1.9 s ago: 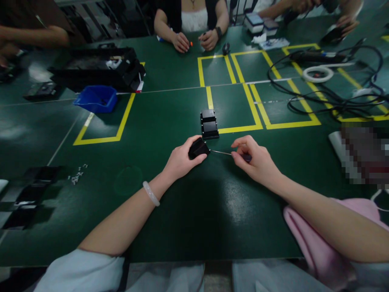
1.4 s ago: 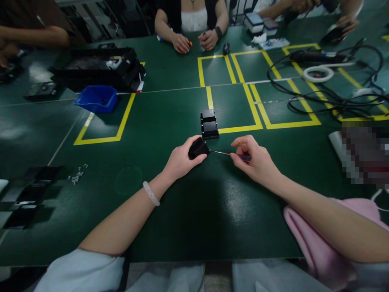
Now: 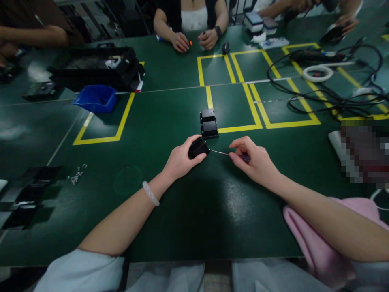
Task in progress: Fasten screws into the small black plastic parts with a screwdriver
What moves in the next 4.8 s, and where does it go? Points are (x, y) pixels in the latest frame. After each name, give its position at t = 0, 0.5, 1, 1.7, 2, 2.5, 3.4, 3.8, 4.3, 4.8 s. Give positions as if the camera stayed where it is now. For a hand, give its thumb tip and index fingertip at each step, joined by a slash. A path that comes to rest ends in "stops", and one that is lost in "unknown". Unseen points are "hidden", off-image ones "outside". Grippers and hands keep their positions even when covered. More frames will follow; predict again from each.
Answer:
right hand: (232, 155)/(231, 150) (232, 155)/(231, 150) (232, 154)/(231, 150) (233, 153)/(232, 151) (233, 154)/(232, 150) (233, 154)/(233, 151) (229, 157)/(232, 158) stops

